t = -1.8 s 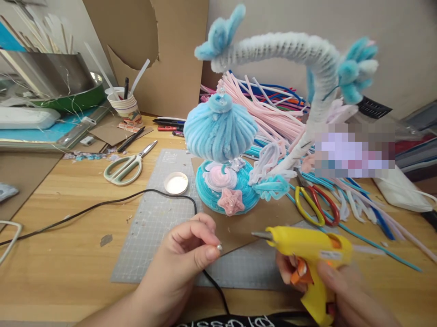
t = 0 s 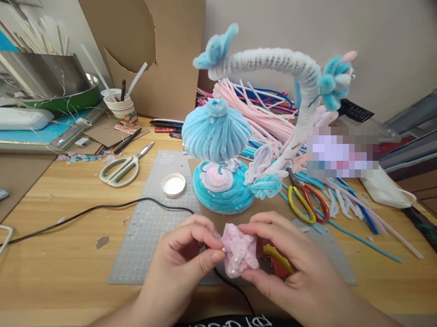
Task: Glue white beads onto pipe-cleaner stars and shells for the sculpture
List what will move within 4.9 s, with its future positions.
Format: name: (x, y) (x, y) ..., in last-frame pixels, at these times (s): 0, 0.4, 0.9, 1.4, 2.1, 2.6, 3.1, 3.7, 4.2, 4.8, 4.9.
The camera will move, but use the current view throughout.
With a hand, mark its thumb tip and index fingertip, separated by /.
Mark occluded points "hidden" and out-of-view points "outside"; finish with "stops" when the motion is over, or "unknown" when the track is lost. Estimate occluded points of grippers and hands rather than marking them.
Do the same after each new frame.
pink pipe-cleaner star: (240, 250) (240, 253) (243, 254) (244, 255) (243, 256) stops
left hand: (225, 250)/(221, 252) (225, 252)/(223, 253) (229, 255)/(228, 256) (229, 254)/(228, 254) (229, 257)/(231, 261) (226, 257)/(229, 257) (227, 257)/(231, 262) (227, 258)/(231, 266) (224, 258)/(230, 262) stops
right hand: (245, 266)/(237, 237) (250, 265)/(240, 239) (253, 265)/(242, 240) (254, 265)/(243, 241) (254, 269)/(242, 243) (254, 270)/(242, 244) (253, 268)/(242, 243) (255, 269)/(244, 247) stops

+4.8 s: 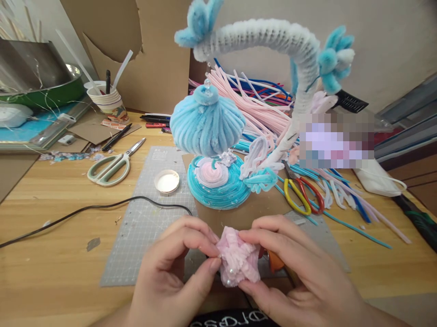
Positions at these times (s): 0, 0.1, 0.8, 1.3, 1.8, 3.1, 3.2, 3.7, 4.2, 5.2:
pink pipe-cleaner star: (238, 257) (238, 257) (237, 255) (237, 256) (238, 257) (238, 258) (238, 258) (239, 255) (231, 252) (233, 239)
left hand: (216, 253)/(223, 261) (216, 253)/(222, 261) (212, 255)/(222, 264) (213, 254)/(225, 262) (210, 253)/(219, 260) (209, 256)/(221, 265) (209, 255)/(220, 263) (211, 257)/(221, 257) (221, 253)/(230, 244) (193, 223)/(202, 222)
right hand: (251, 267)/(240, 242) (251, 266)/(239, 242) (253, 264)/(237, 242) (253, 266)/(234, 244) (251, 268)/(237, 241) (251, 268)/(236, 243) (249, 265)/(236, 241) (251, 268)/(239, 241) (246, 260)/(233, 230) (246, 243)/(236, 219)

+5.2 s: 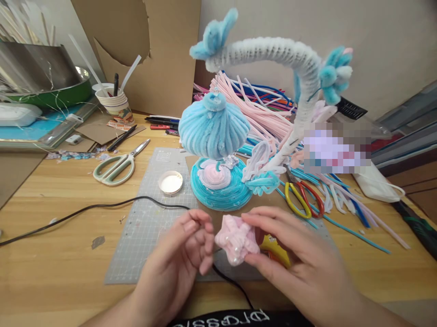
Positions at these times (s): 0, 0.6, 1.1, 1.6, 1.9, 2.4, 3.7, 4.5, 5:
yellow hot glue gun: (273, 248) (273, 248) (273, 248) (273, 248) (267, 242) (265, 240) (310, 271) (293, 270) (292, 270)
pink pipe-cleaner star: (236, 239) (222, 200) (221, 197) stops
small white bead: hidden hidden hidden hidden hidden hidden (212, 243) (214, 261) (215, 264)
left hand: (198, 222)/(207, 221) (181, 218)/(182, 217) (169, 207)/(164, 201) (173, 183)/(176, 187) (176, 186)/(181, 188) (178, 184)/(177, 191) (216, 247)/(212, 246) (218, 263)/(212, 260) (220, 268)/(213, 264)
right hand: (249, 243)/(239, 220) (233, 205)/(227, 191) (236, 204)/(221, 188) (282, 256)/(277, 264) (292, 267)/(295, 274) (273, 254)/(277, 258) (286, 289)/(269, 274) (258, 281)/(259, 284) (257, 285)/(267, 294)

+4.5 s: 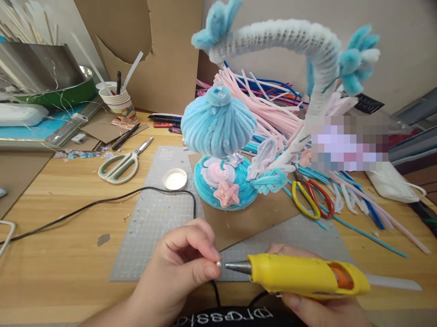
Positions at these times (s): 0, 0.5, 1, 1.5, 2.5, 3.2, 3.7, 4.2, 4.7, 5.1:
yellow hot glue gun: (304, 276) (302, 277) (303, 277) (302, 278) hidden (277, 267) stops
pink pipe-cleaner star: (227, 193) (227, 193) (227, 193) (227, 193) (227, 193) (224, 194) (224, 213) (243, 261) stops
small white bead: (218, 264) (220, 267) (220, 268) (219, 266) (214, 259) (204, 242) (201, 233) (219, 258) (221, 262) (222, 260)
left hand: (222, 267)/(216, 264) (225, 272)/(218, 268) (225, 273)/(217, 269) (224, 269)/(218, 266) (217, 263)/(211, 263) (207, 240)/(201, 242) (202, 232)/(198, 235) (221, 257)/(220, 261) (220, 260)/(221, 264) (220, 258)/(223, 262)
right hand: (265, 286)/(266, 288) (264, 290)/(274, 299) (266, 291)/(273, 301) (264, 292)/(267, 293) unknown

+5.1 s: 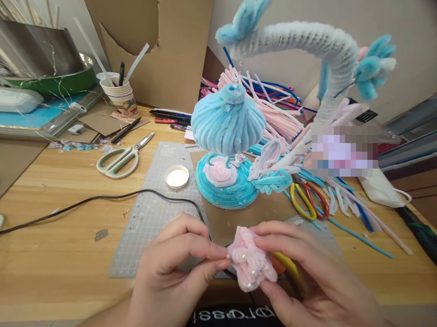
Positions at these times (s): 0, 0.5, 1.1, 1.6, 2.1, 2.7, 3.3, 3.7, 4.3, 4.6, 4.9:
pink pipe-cleaner star: (251, 259) (251, 258) (252, 258) (252, 260) (251, 261) (251, 262) (252, 262) (248, 253) (226, 196) (227, 193) (227, 193)
left hand: (227, 253)/(231, 257) (226, 257)/(232, 259) (225, 255)/(229, 254) (220, 253)/(230, 256) (218, 252)/(230, 253) (220, 253)/(232, 258) (222, 257)/(232, 259) (210, 251)/(221, 246) (193, 231)/(200, 231) (196, 219)/(198, 204) (197, 214)/(210, 179)
right hand: (265, 271)/(252, 243) (266, 270)/(253, 245) (268, 271)/(254, 245) (268, 274)/(255, 248) (265, 272)/(253, 245) (263, 270)/(251, 247) (265, 272)/(255, 249) (263, 264)/(251, 240) (239, 201)/(227, 187) (252, 211)/(235, 186) (274, 234)/(253, 227)

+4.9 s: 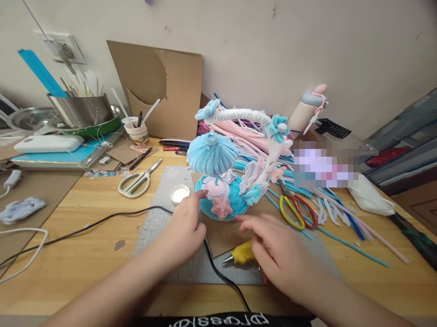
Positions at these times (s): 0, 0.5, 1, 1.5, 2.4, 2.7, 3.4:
left hand: (196, 224)/(207, 195) (196, 222)/(210, 198) (200, 220)/(212, 203) (217, 211)/(225, 201) (218, 210)/(226, 201) (218, 211)/(226, 201) (218, 213)/(223, 198)
right hand: (257, 238)/(240, 232) (250, 231)/(234, 224) (252, 231)/(237, 224) (243, 229)/(226, 212) (241, 229)/(223, 213) (244, 226)/(227, 209) (249, 223)/(235, 219)

